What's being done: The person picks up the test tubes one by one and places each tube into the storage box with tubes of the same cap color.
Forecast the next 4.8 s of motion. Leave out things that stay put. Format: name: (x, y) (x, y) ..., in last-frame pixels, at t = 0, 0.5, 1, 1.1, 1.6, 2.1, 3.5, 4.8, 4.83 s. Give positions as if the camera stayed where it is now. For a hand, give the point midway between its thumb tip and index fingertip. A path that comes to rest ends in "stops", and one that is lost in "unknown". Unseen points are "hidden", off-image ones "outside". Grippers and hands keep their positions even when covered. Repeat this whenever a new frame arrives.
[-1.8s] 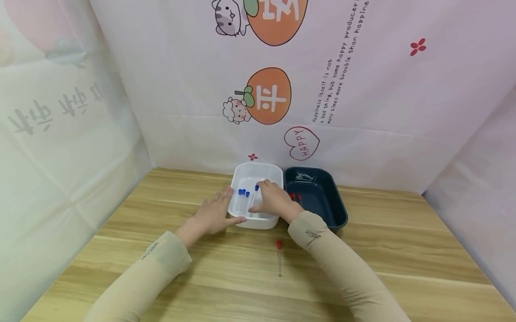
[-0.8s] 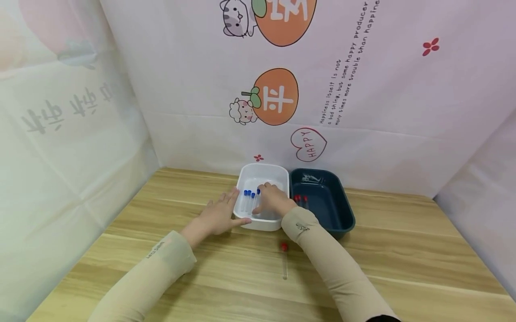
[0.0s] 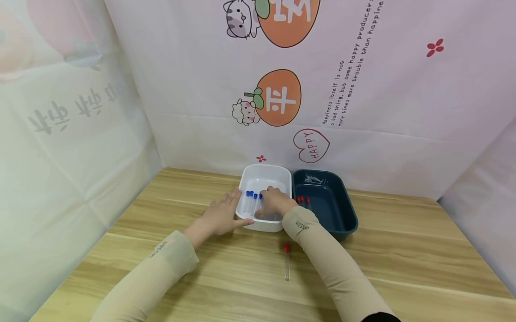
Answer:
right hand: (262, 205) (262, 205) (261, 201) (261, 200) (263, 195) (265, 197) (282, 217) (293, 260) (293, 260)

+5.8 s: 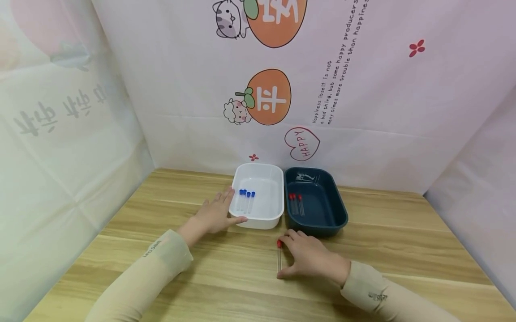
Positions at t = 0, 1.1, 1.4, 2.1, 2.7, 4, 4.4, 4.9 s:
clear test tube with red cap: (280, 258) (284, 245) (288, 244) (299, 219) (311, 201) (307, 203) stops
right hand: (282, 257) (287, 245) (292, 243) (303, 219) (315, 201) (311, 203) stops

